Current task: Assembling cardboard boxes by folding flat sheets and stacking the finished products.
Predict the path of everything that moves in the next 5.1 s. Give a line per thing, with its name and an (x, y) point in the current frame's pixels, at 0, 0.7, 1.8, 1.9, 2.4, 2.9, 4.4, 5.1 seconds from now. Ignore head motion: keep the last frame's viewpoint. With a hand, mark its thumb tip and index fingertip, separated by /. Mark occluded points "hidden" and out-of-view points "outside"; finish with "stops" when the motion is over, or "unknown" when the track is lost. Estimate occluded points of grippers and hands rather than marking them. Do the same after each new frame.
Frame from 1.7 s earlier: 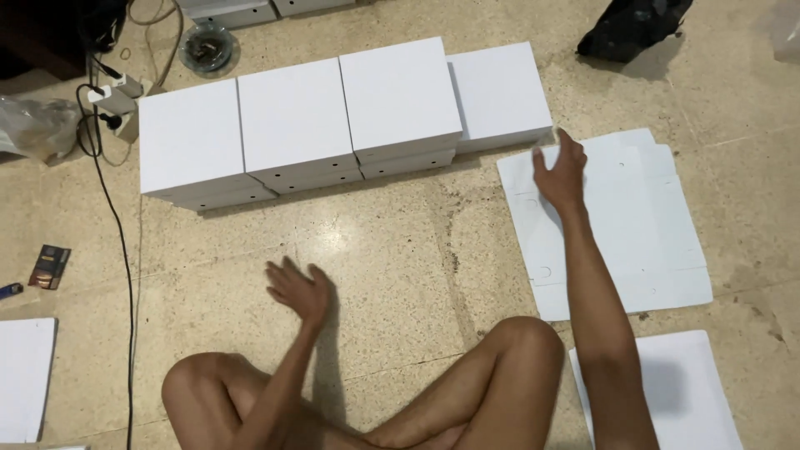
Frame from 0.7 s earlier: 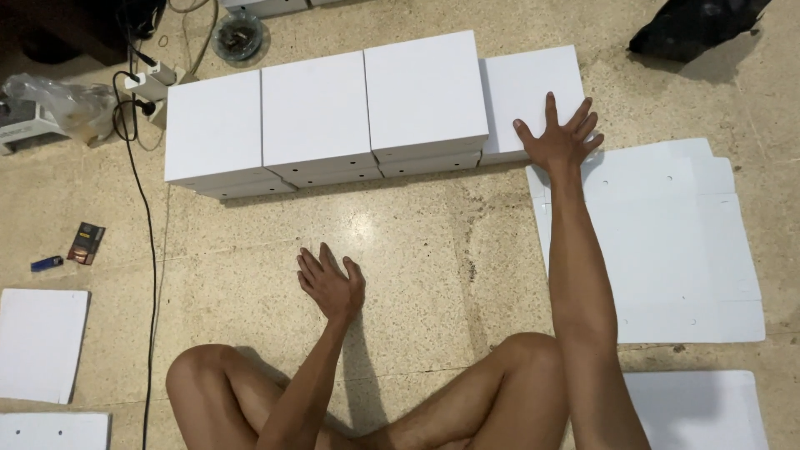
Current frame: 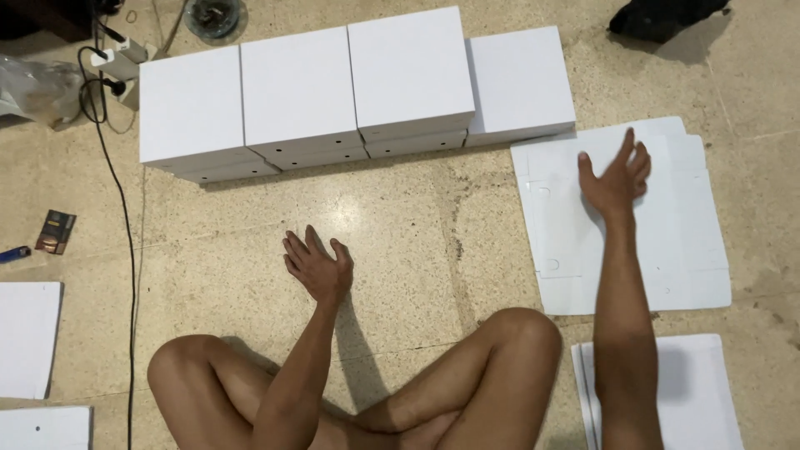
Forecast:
white and grey cardboard box blank: (629, 222) (632, 245) (551, 353) (436, 368) (363, 297) (344, 298) (337, 301) (341, 307)
left hand: (337, 242)/(309, 228) (331, 250)/(304, 232) (306, 301)/(303, 285) (291, 313)/(296, 300) (316, 308)/(311, 293) (289, 316)/(283, 304) (337, 318)/(334, 289) (328, 291)/(325, 274)
right hand: (582, 156)/(631, 133) (670, 282)/(745, 275) (552, 358)/(572, 342) (425, 369)/(428, 351) (305, 378)/(301, 349) (428, 307)/(446, 295) (365, 322)/(372, 301) (348, 312)/(360, 290)

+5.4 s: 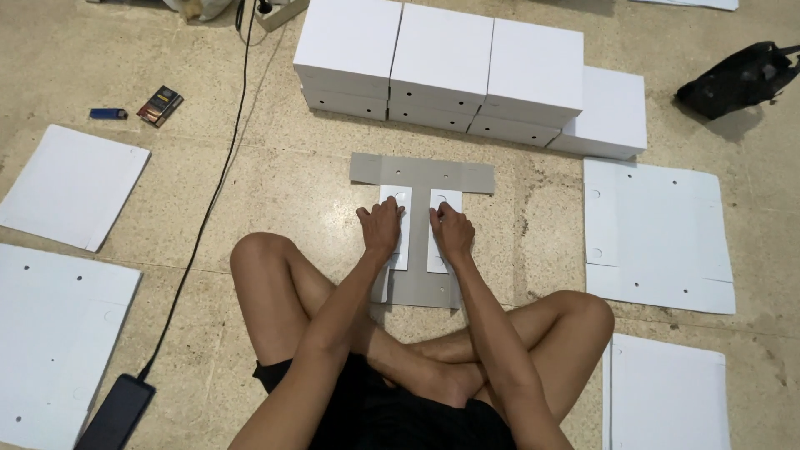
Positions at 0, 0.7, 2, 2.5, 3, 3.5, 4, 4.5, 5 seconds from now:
white and grey cardboard box blank: (420, 231) (421, 229) (421, 234) (417, 230) (419, 226) (417, 236) (417, 250) stops
left hand: (404, 207)/(395, 213) (398, 203)/(385, 178) (399, 199)/(392, 179) (379, 170)/(385, 147) (388, 149)/(396, 146) (381, 183)/(383, 162) (374, 215)/(374, 176) (379, 219)/(385, 194) (385, 206)/(383, 182)
right hand: (432, 210)/(439, 220) (436, 204)/(453, 177) (441, 193)/(456, 171) (451, 175)/(462, 147) (450, 147)/(457, 146) (461, 184)/(467, 163) (458, 222)/(460, 176) (457, 228)/(456, 189) (452, 209)/(455, 194)

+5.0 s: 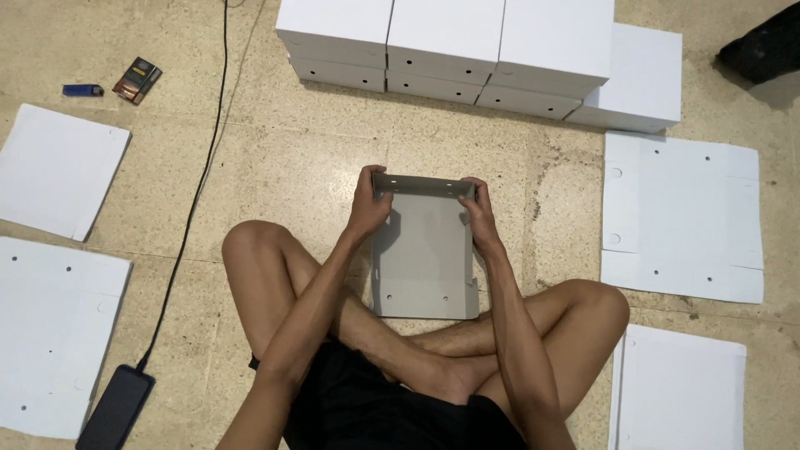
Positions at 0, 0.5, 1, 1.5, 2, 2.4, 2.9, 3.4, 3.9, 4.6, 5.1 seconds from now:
white and grey cardboard box blank: (424, 247) (423, 247) (422, 246) (426, 251) (425, 249) (424, 249) (425, 246) (425, 246) (423, 244) (424, 217) (415, 222)
left hand: (387, 196)/(384, 170) (477, 203)/(471, 199) (474, 205)/(465, 196) (468, 209)/(469, 199) (464, 209)/(465, 200) (469, 212)/(469, 198) (472, 212)/(472, 192) (476, 222)/(477, 198) (480, 215)/(469, 191) (482, 248)/(486, 249) (411, 285)/(415, 285)
right hand: (459, 198)/(462, 181) (484, 185)/(466, 178) (479, 188)/(473, 174) (486, 203)/(477, 206) (490, 200)/(477, 207) (488, 198)/(476, 204) (487, 196)/(474, 202) (479, 198)/(469, 199) (493, 189)/(468, 194) (540, 193)/(530, 188) (488, 220)/(489, 209)

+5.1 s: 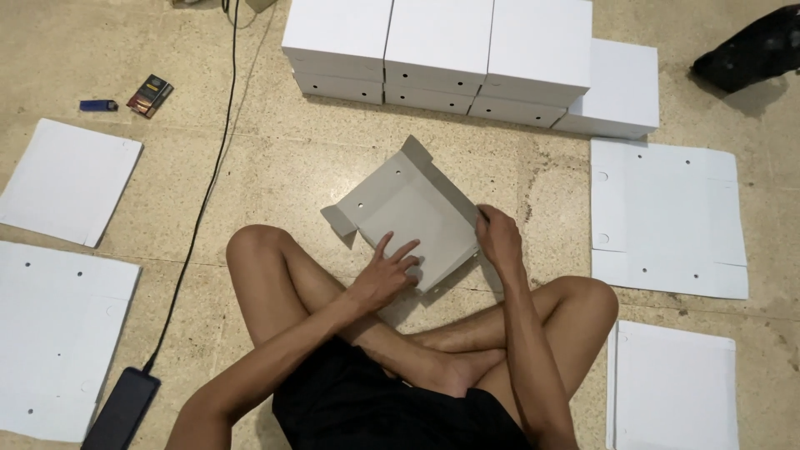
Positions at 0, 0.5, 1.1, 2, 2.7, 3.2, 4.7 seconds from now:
left hand: (407, 282)/(410, 282) (374, 278)/(355, 281) (368, 279)/(353, 283) (365, 274)/(356, 280) (363, 272)/(354, 278) (367, 268)/(355, 279) (351, 195)/(359, 187)
right hand: (479, 217)/(480, 207) (470, 271)/(472, 276) (461, 264)/(464, 266) (459, 257)/(463, 262) (458, 255)/(466, 260) stops

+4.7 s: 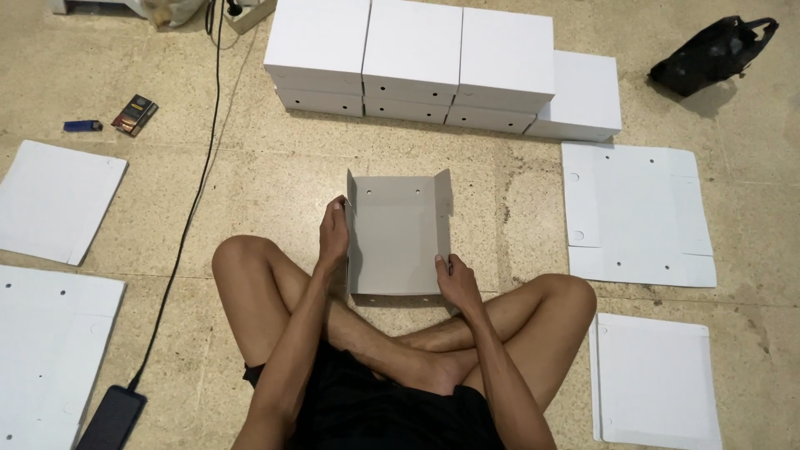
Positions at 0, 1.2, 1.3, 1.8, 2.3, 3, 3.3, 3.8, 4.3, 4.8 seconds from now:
white and grey cardboard box blank: (396, 239) (386, 220) (385, 220) (383, 219) (383, 220) (386, 219) (385, 219) (392, 228) (396, 238) (397, 240)
left hand: (335, 203)/(343, 197) (420, 276)/(422, 266) (418, 273)/(420, 265) (416, 273)/(422, 264) (413, 275)/(422, 263) (418, 277)/(424, 266) (421, 278)/(425, 270) (392, 253)/(389, 245) (345, 279)/(334, 286) (344, 277)/(336, 286)
right hand: (435, 256)/(448, 261) (433, 264)/(434, 268) (433, 263)/(434, 269) (432, 262)/(429, 272) (428, 264)/(426, 271) (427, 264)/(424, 272) (425, 264)/(425, 270) (427, 265)/(432, 285) (436, 280)/(442, 298) (434, 286)/(447, 293)

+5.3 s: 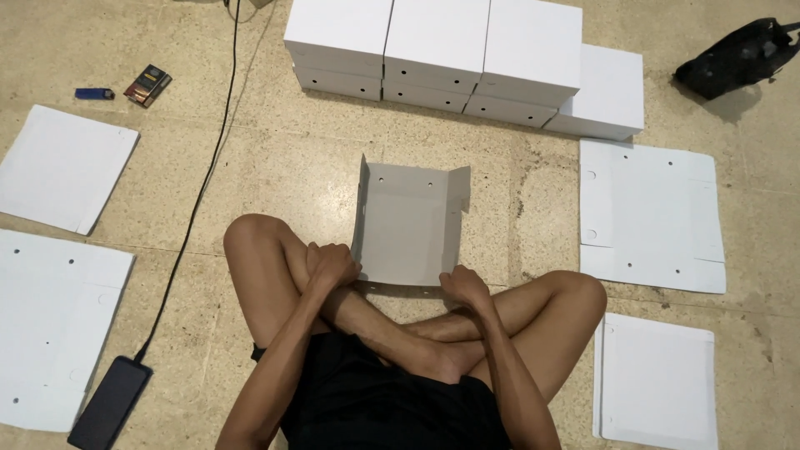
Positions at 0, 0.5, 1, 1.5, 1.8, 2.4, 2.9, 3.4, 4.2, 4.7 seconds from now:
left hand: (351, 261)/(343, 270) (352, 264)/(344, 271) (349, 265)/(344, 272) (346, 265)/(342, 272) (349, 265)/(344, 270) (375, 249)/(341, 239) (364, 214)/(358, 178) (360, 202)/(364, 185) (363, 188)/(353, 158) (369, 153)/(377, 157)
right hand: (444, 278)/(455, 284) (445, 277)/(458, 276) (446, 280)/(459, 276) (448, 279)/(459, 278) (448, 279)/(458, 278) (442, 253)/(461, 265) (450, 199)/(462, 186) (452, 203)/(451, 184) (450, 185)/(456, 177) (450, 165)/(449, 161)

